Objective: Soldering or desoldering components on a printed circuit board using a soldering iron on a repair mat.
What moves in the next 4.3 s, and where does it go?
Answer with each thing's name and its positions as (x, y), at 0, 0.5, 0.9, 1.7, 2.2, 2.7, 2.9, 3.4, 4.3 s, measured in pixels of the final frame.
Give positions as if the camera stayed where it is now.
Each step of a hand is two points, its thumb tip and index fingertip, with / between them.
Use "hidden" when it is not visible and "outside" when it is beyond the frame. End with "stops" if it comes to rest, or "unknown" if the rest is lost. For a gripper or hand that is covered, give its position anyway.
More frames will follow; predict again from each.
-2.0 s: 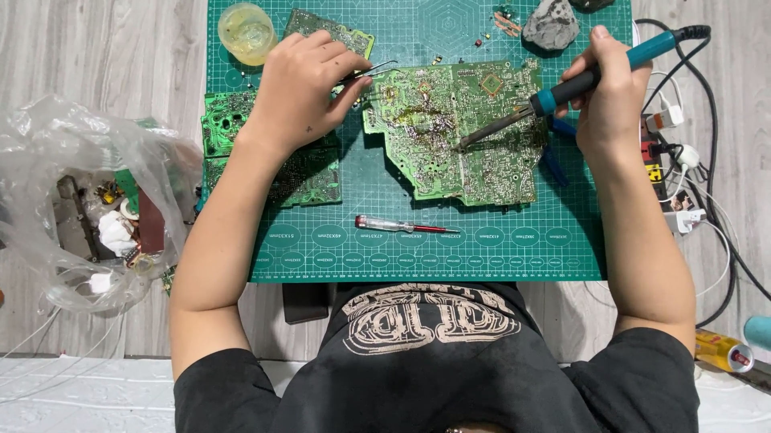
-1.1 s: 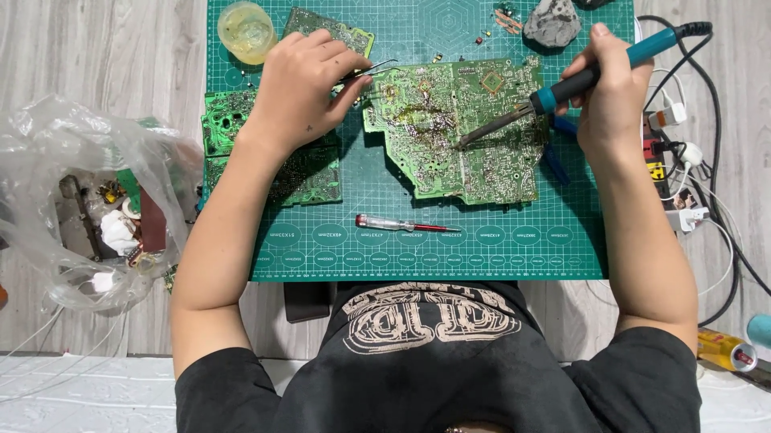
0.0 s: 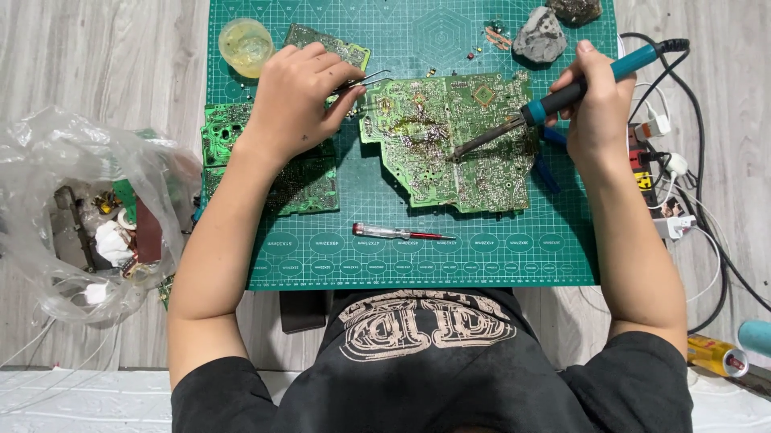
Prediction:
curved metal tweezers: (359, 82) (359, 83) (361, 84) (391, 131) (401, 143) (403, 147) (406, 145) (415, 144) (423, 151)
left hand: (357, 84)/(353, 76) (358, 85)/(355, 77) (361, 84)/(356, 77) (388, 134)/(417, 128) (413, 143)/(419, 139) (417, 151)/(432, 146) (422, 149)/(431, 143) (430, 155)/(431, 142) (434, 157)/(433, 150)

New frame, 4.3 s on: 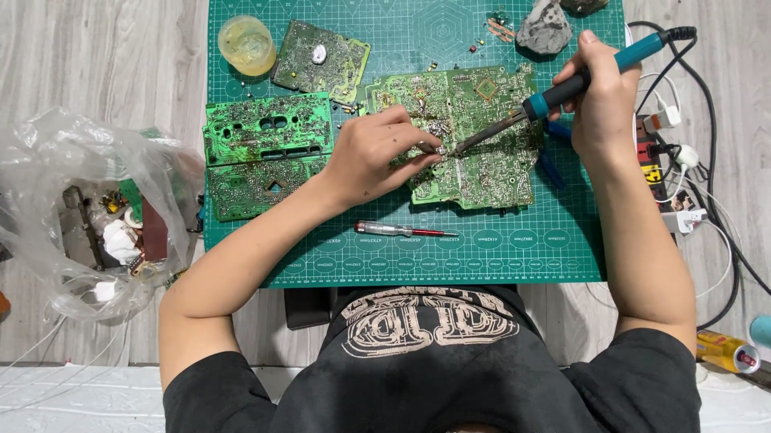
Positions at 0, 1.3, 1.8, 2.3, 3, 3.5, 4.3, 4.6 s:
teal and black soldering iron: (564, 91) (565, 90) (565, 90) (568, 88) (571, 88) (576, 84) (511, 94) (503, 97)
curved metal tweezers: (424, 147) (425, 145) (426, 145) (427, 146) (427, 145) (396, 119) (298, 44) (301, 47)
left hand: (435, 152)/(434, 146) (437, 148)/(442, 135) (437, 148)/(443, 136) (437, 151)/(444, 143) (436, 152)/(444, 138) (413, 116)/(413, 112) (314, 39)/(315, 37) (320, 45)/(322, 44)
right hand: (592, 39)/(569, 72) (593, 37)/(568, 74) (594, 37)/(567, 75) (598, 36)/(572, 70) (606, 34)/(582, 64) (615, 31)/(584, 71) (547, 55)/(515, 80) (531, 60)/(505, 85)

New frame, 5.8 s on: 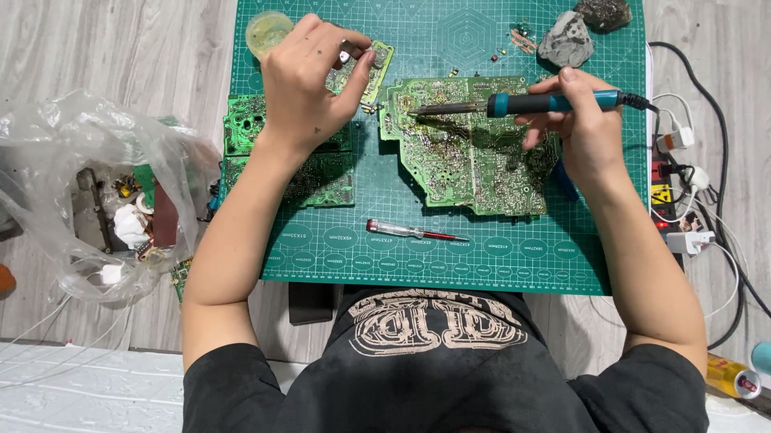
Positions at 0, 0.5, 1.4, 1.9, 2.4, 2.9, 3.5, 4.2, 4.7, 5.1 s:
teal and black soldering iron: (532, 103) (533, 102) (534, 101) (534, 101) (532, 101) (534, 101) (581, 93) (573, 87) stops
curved metal tweezers: (351, 49) (353, 49) (354, 48) (355, 48) (358, 49) (359, 48) (358, 48) (364, 57) stops
left hand: (368, 49)/(370, 46) (369, 50)/(372, 47) (370, 48)/(370, 48) (372, 49)/(372, 49) (373, 50)/(373, 50) (374, 48)/(374, 48) (373, 48)/(373, 50) (378, 58)/(380, 56) stops
right hand: (562, 75)/(534, 92) (564, 73)/(535, 90) (565, 74)/(536, 89) (565, 71)/(536, 88) (563, 74)/(534, 88) (566, 73)/(536, 90) (651, 48)/(594, 83) (631, 46)/(582, 77) stops

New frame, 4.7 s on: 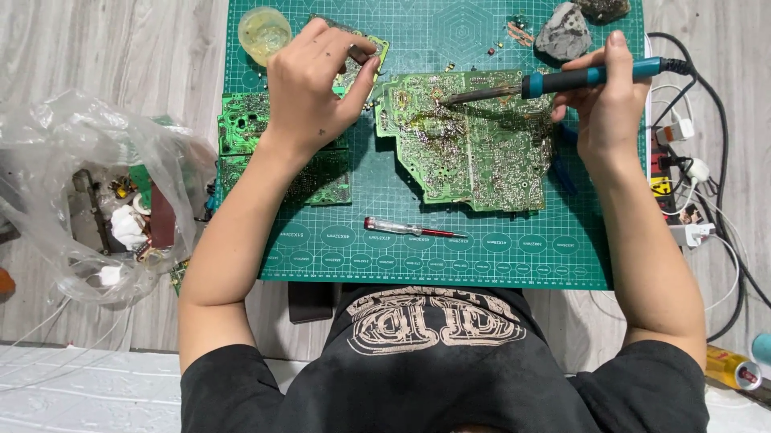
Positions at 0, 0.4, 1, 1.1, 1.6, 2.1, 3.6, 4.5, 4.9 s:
teal and black soldering iron: (565, 81) (567, 84) (567, 84) (569, 83) (569, 82) (567, 80) (559, 115) (565, 102) (563, 102)
right hand: (619, 39)/(575, 72) (622, 41)/(576, 75) (623, 41)/(577, 74) (624, 40)/(579, 73) (624, 40)/(577, 73) (620, 40)/(574, 73) (587, 98)/(560, 108) (600, 85)/(576, 94) (597, 82)/(574, 95)

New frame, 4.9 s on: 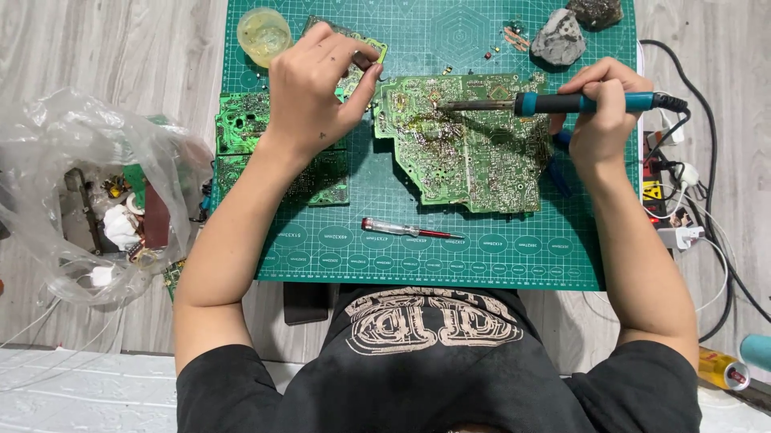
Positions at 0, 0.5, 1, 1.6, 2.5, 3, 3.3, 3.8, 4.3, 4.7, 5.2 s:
teal and black soldering iron: (560, 103) (559, 103) (559, 100) (560, 105) (605, 72) (616, 50) (580, 61) (570, 80) (584, 81) (580, 90) (577, 91)
right hand: (594, 84)/(572, 97) (594, 84)/(573, 99) (590, 83)/(569, 97) (594, 88)/(573, 102) (654, 44)/(619, 65) (648, 49)/(634, 38) (597, 46)/(589, 43) (577, 64)/(593, 34) (601, 54)/(623, 22) (592, 63)/(615, 25) (589, 61)/(611, 25)

